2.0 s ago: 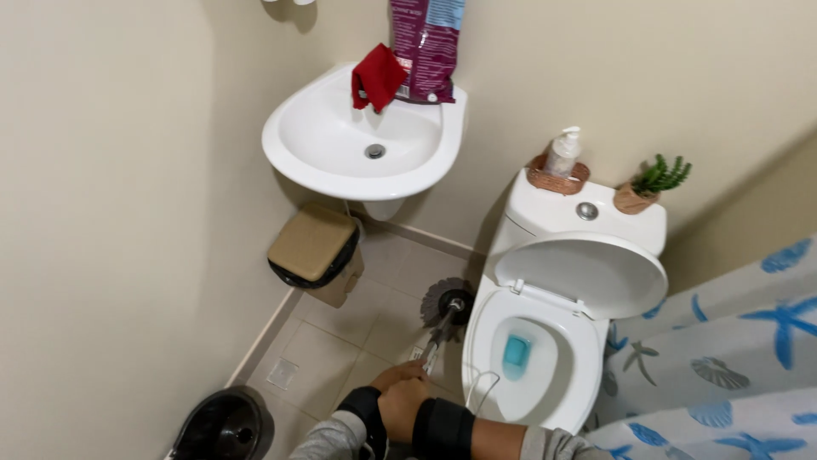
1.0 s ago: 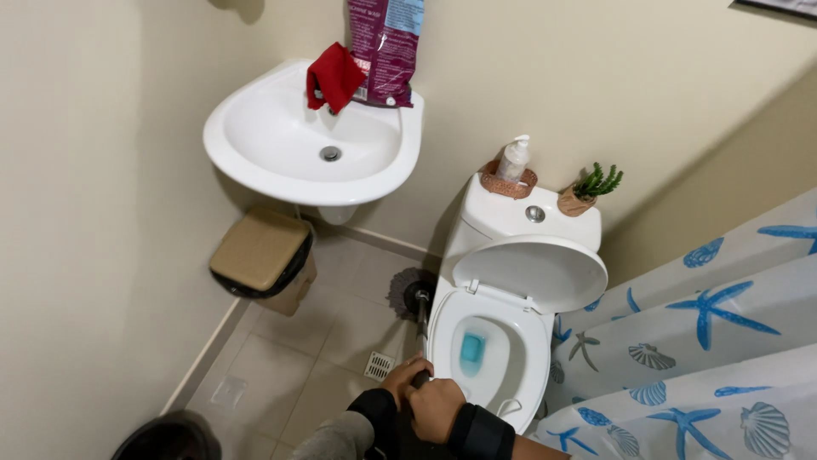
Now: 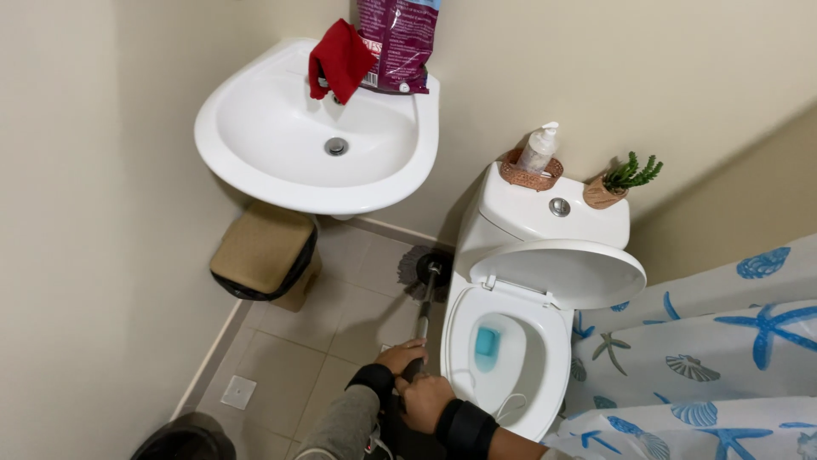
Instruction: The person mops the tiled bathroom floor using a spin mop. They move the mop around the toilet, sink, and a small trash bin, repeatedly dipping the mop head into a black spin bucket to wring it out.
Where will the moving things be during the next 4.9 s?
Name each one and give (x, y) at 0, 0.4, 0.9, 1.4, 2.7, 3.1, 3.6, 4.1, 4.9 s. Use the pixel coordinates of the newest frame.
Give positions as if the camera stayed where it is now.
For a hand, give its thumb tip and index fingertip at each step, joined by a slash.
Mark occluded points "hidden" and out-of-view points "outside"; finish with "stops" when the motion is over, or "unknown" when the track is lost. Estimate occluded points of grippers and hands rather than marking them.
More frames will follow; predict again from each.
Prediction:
spin mop with gray head: (433, 275) (427, 286) (395, 389) outside (276, 409) (235, 366) (306, 424) (326, 441) (238, 378)
left hand: (423, 356)/(424, 364) (439, 368)/(443, 367) (458, 439)/(446, 422) outside/(386, 453) (386, 426)/(380, 411) (366, 399)/(360, 394) (432, 435)/(424, 429) (436, 454)/(428, 434) (359, 395)/(355, 383)
right hand: (404, 409)/(404, 387) (435, 424)/(426, 406) outside outside outside/(370, 459) (379, 443)/(357, 429) outside outside (360, 419)/(346, 415)

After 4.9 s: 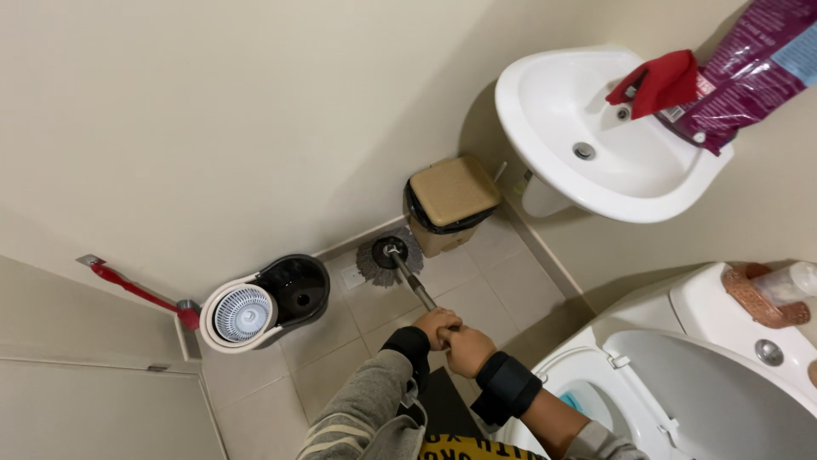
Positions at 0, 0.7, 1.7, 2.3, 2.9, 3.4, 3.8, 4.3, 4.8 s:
spin mop with gray head: (394, 257) (436, 357) (410, 322) (411, 328) (403, 280) (426, 361) (413, 314) (408, 272) (433, 323)
left hand: (452, 341)/(455, 331) (507, 456)/(518, 426) outside/(479, 409) outside/(481, 394) (453, 441)/(476, 388) outside/(492, 436) (443, 445)/(463, 382) (450, 368)/(473, 324) (515, 382)/(511, 370)
right hand: (451, 352)/(443, 340) outside (481, 457)/(477, 447) (455, 428)/(451, 420) (451, 420)/(450, 404) outside/(449, 448) (441, 426)/(443, 407) (448, 353)/(454, 343) (524, 414)/(519, 410)

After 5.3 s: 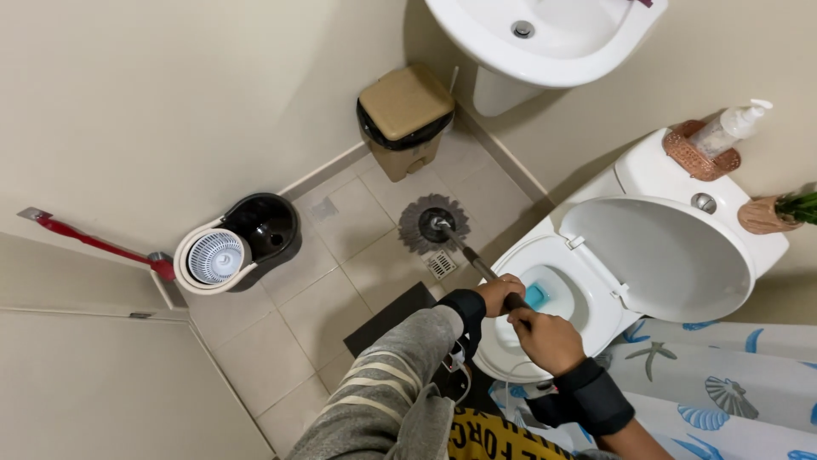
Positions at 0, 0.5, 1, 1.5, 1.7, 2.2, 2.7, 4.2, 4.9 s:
spin mop with gray head: (443, 227) (440, 225) (371, 259) (345, 244) (339, 217) (337, 165) (337, 175) (485, 127) (469, 167)
left hand: (516, 312)/(522, 300) (488, 273)/(496, 257) (443, 283)/(443, 272) (434, 277)/(436, 266) (425, 277)/(428, 262) (387, 209)/(386, 198) (407, 232)/(403, 221) (497, 236)/(504, 224) (450, 266)/(459, 254)
right hand: (515, 323)/(512, 321) (484, 279)/(484, 269) (437, 291)/(430, 280) (428, 284)/(424, 279) (422, 288)/(419, 278) (377, 210)/(377, 208) (404, 240)/(396, 234) (499, 244)/(511, 219) (442, 272)/(441, 256)

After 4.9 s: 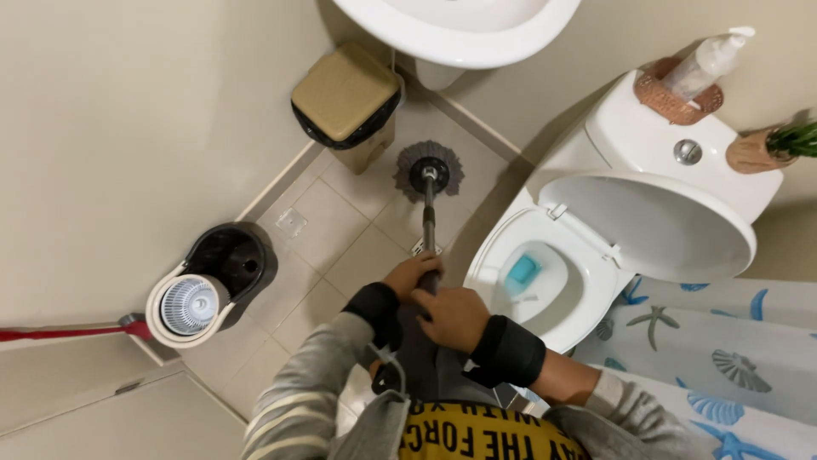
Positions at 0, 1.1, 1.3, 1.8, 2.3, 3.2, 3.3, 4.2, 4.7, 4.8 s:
spin mop with gray head: (429, 180) (452, 150) (430, 155) (335, 254) (209, 438) outside (218, 457) (147, 393) (167, 365) (177, 354)
black spin bucket with white wringer: (213, 285) (213, 285) (213, 285) (213, 285) (213, 285) (213, 285) (213, 285) (203, 281) (219, 262) (229, 251)
left hand: (432, 288)/(438, 273) (399, 242)/(391, 224) (409, 240)/(408, 223) (339, 305)/(341, 298) outside (367, 397)/(358, 382) (361, 398)/(348, 388) (296, 351)/(292, 342) (339, 333)/(333, 324) (347, 328)/(342, 320)
right hand: (421, 318)/(417, 296) (347, 261)/(344, 250) (360, 252)/(352, 239) (290, 358)/(286, 356) outside (388, 412)/(347, 389) (386, 408)/(358, 386) (323, 368)/(300, 347) (359, 356)/(338, 330) (368, 352)/(348, 326)

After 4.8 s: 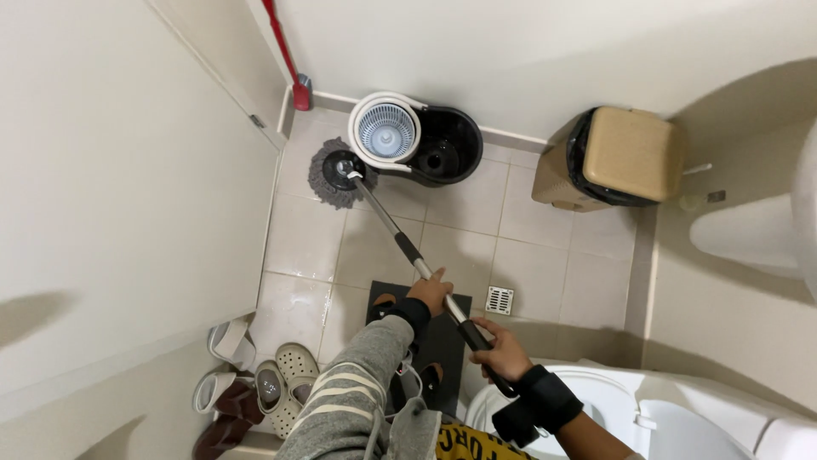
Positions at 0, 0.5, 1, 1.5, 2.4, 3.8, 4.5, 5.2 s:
spin mop with gray head: (351, 175) (430, 196) (421, 235) (340, 154) (415, 248) (399, 168) (458, 324) (411, 227)
black spin bucket with white wringer: (416, 139) (495, 159) stops
left hand: (444, 302)/(447, 293) (495, 331)/(501, 324) (492, 372)/(493, 356) (440, 245)/(440, 238) (505, 390)/(517, 385) (469, 300)/(482, 274) (513, 452)/(536, 432) (471, 295)/(478, 274)
right hand: (474, 358)/(473, 318) (521, 404)/(527, 363) outside/(538, 403) (484, 295)/(465, 253) outside/(554, 422) (484, 311)/(482, 283) outside (465, 305)/(467, 300)

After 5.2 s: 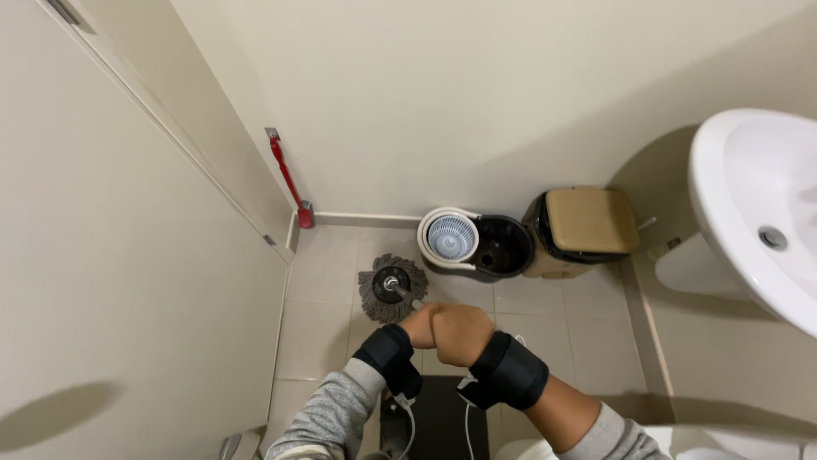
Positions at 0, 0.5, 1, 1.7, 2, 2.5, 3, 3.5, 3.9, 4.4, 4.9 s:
spin mop with gray head: (396, 286) (364, 240) (366, 313) (297, 384) (299, 324) (318, 236) (404, 293) (542, 367) (519, 348) (344, 275) (325, 247)
left hand: (457, 340)/(462, 323) (442, 311)/(443, 299) (478, 387)/(482, 379) (441, 393)/(438, 381) (440, 326)/(445, 316) (424, 292)/(427, 284) (529, 402)/(536, 395) outside outside (442, 361)/(442, 356) (434, 322)/(435, 321)
right hand: (448, 341)/(449, 337) (435, 322)/(437, 317) (486, 411)/(479, 389) (460, 418)/(439, 388) (461, 338)/(450, 315) (440, 311)/(431, 286) (561, 435)/(553, 396) outside outside (460, 389)/(455, 359) (454, 345)/(449, 319)

